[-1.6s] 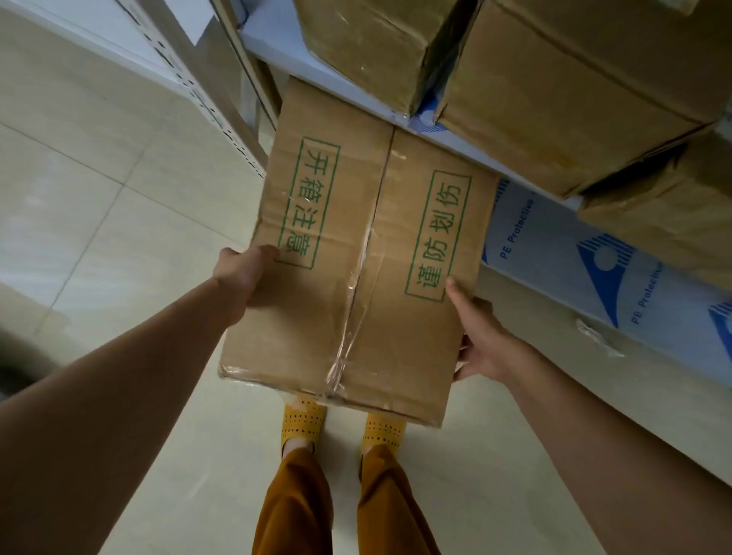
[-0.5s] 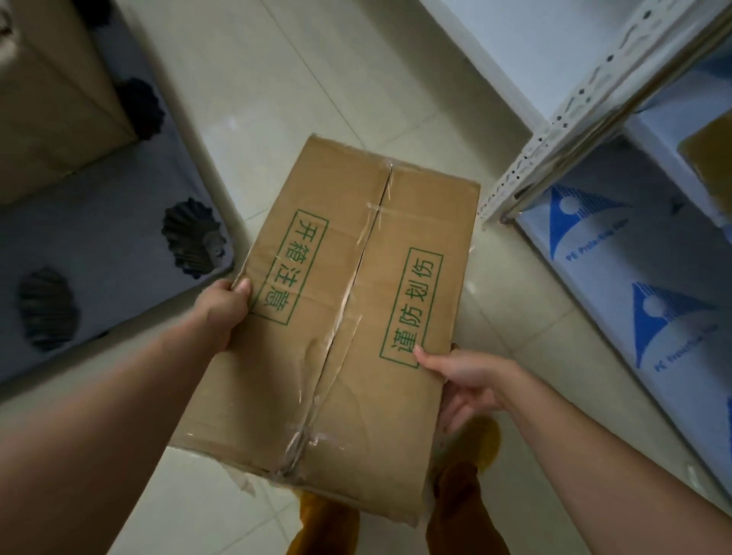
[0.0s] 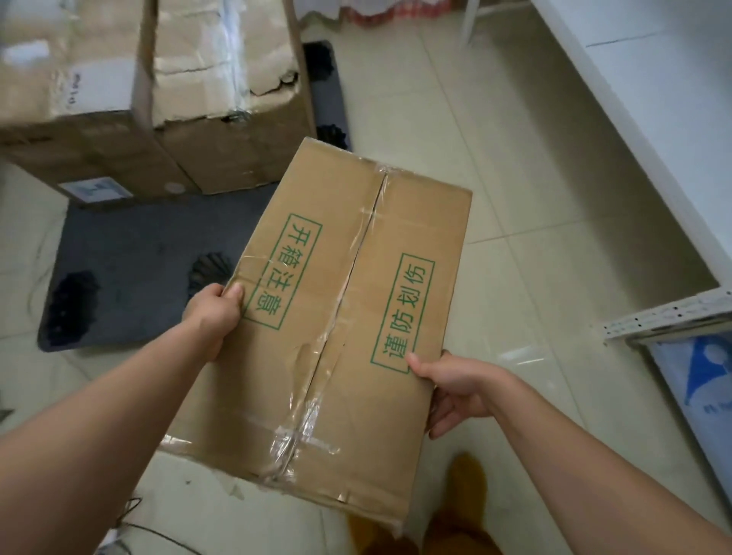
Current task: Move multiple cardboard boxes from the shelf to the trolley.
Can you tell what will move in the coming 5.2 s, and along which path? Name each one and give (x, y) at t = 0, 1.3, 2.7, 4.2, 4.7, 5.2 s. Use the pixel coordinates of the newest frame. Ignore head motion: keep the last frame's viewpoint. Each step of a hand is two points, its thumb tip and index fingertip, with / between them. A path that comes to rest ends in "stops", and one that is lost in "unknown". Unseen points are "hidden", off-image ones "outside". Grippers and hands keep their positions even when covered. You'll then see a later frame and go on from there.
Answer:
large cardboard box with green Chinese print: (332, 326) (235, 187) (131, 174) (43, 167) (18, 155) outside
left hand: (237, 280)/(236, 296) (229, 233)/(214, 209) (69, 225)/(25, 225) outside outside outside
right hand: (405, 360)/(413, 386) (300, 214)/(304, 221) (241, 202)/(276, 208) (168, 194)/(193, 187) (154, 177)/(175, 183) outside/(85, 8)

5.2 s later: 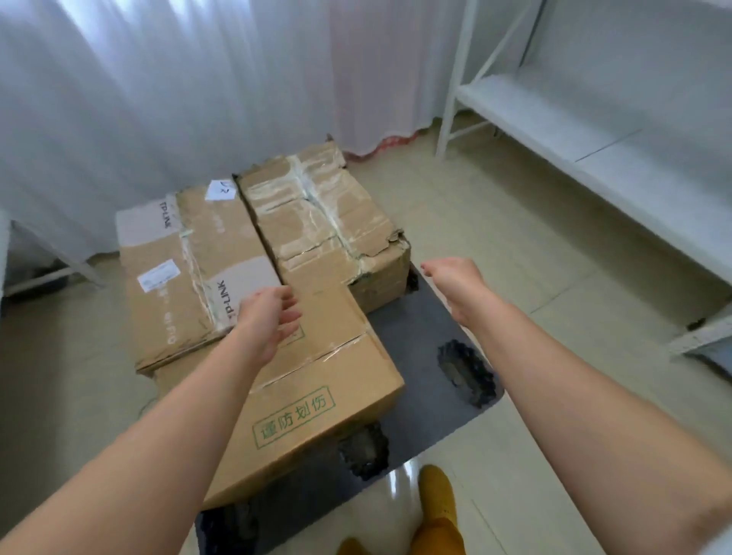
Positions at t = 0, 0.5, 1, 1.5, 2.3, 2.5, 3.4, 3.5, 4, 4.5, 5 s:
left hand: (288, 293)/(293, 290) (635, 153)/(636, 161) outside unknown
right hand: (424, 273)/(424, 276) outside unknown

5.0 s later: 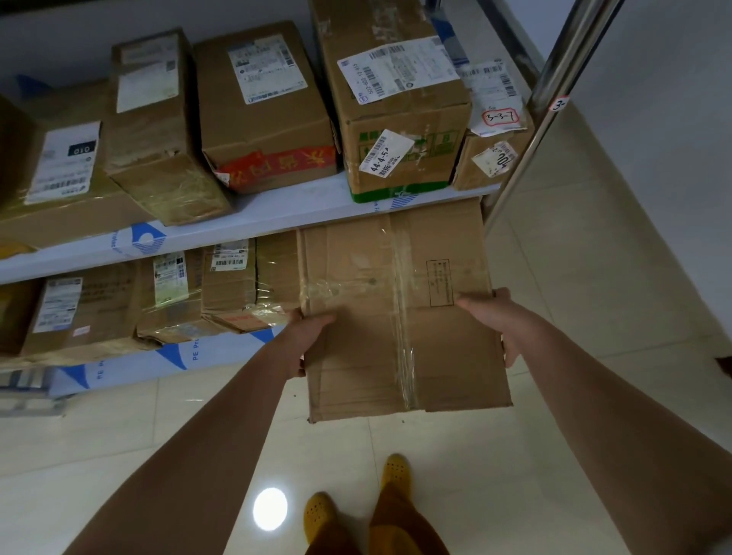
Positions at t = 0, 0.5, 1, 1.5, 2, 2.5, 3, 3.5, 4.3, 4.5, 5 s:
plain cardboard box with crossed clear tape: (400, 311) (403, 348) (401, 402) (325, 480) outside outside outside outside outside outside outside
left hand: (336, 314)/(314, 315) (333, 330)/(319, 336) (317, 382)/(304, 387) (142, 535)/(154, 526) outside outside outside outside outside outside outside
right hand: (453, 295)/(492, 296) (441, 299)/(489, 312) (437, 383)/(485, 402) (304, 538)/(405, 508) outside outside outside outside outside outside outside

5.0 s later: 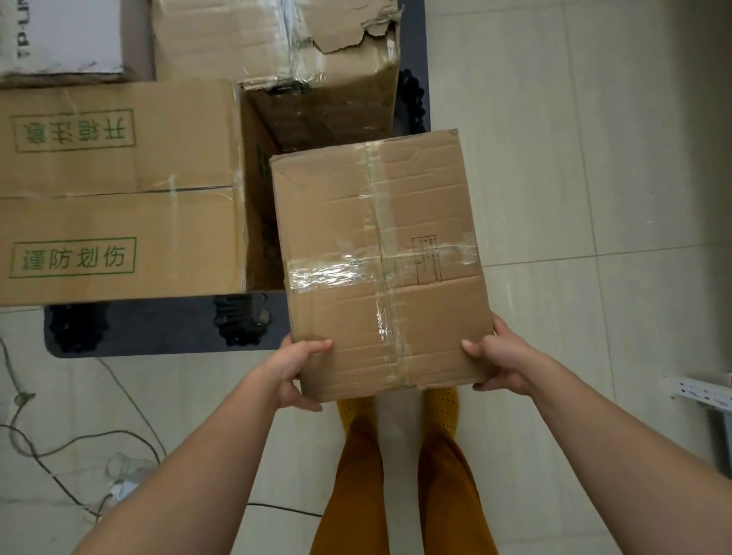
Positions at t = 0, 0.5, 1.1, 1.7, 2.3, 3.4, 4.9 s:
plain cardboard box with crossed clear tape: (380, 263) (359, 206) (353, 201) (350, 220) stops
left hand: (336, 350)/(305, 339) (299, 308)/(273, 312) (280, 304)/(264, 310) (337, 269)/(347, 265) unknown
right hand: (465, 347)/(476, 313) (457, 302)/(459, 259) (453, 313)/(448, 282) (554, 211)/(533, 184) unknown

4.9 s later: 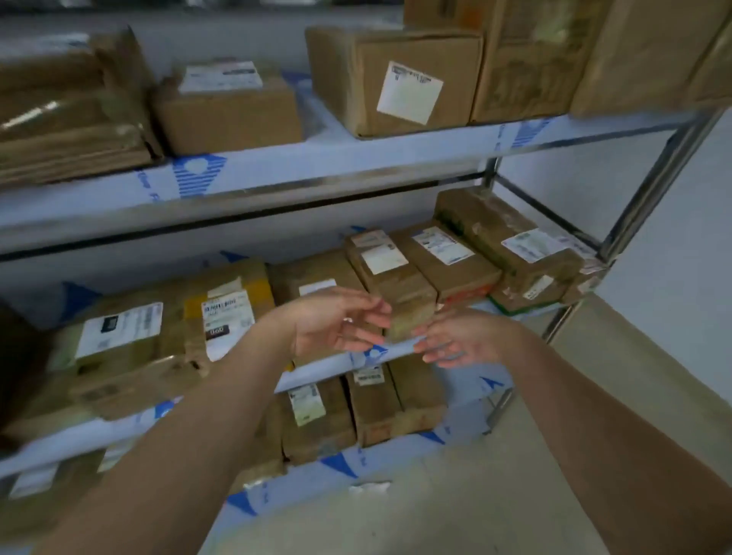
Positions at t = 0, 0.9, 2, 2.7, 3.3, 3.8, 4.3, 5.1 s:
small cardboard box with white label and red print: (396, 398) (394, 390) (416, 496) outside outside hidden hidden hidden
left hand: (378, 300)/(391, 312) (361, 419)/(361, 421) (378, 486)/(367, 502) outside unknown
right hand: (421, 334)/(415, 338) (436, 407)/(440, 392) (422, 465)/(447, 463) outside unknown

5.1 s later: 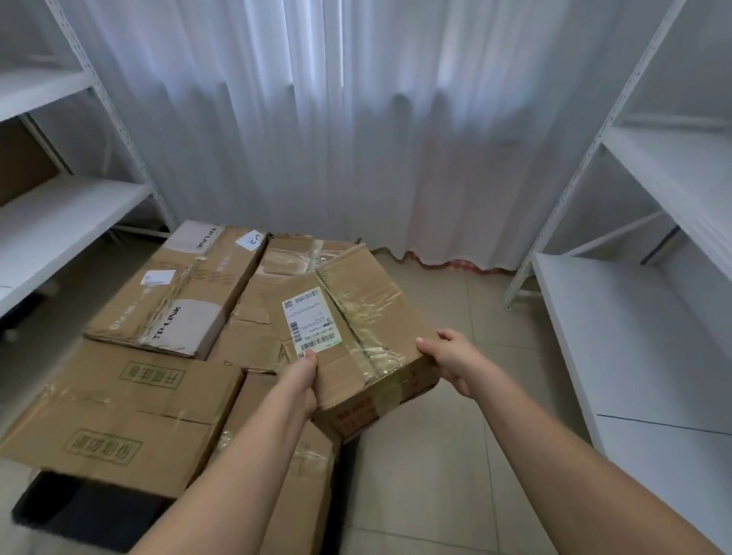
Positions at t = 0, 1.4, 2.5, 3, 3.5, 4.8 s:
small cardboard box with white label and red print: (349, 334) (291, 250) (281, 240) (277, 243) (277, 243) hidden
left hand: (314, 350)/(321, 354) (285, 269)/(286, 280) (285, 264)/(277, 275) (302, 230)/(303, 235) (419, 199)/(425, 199) outside
right hand: (409, 338)/(425, 334) (322, 240)/(332, 229) (322, 240)/(322, 231) (347, 207)/(347, 201) (488, 176)/(476, 179) unknown

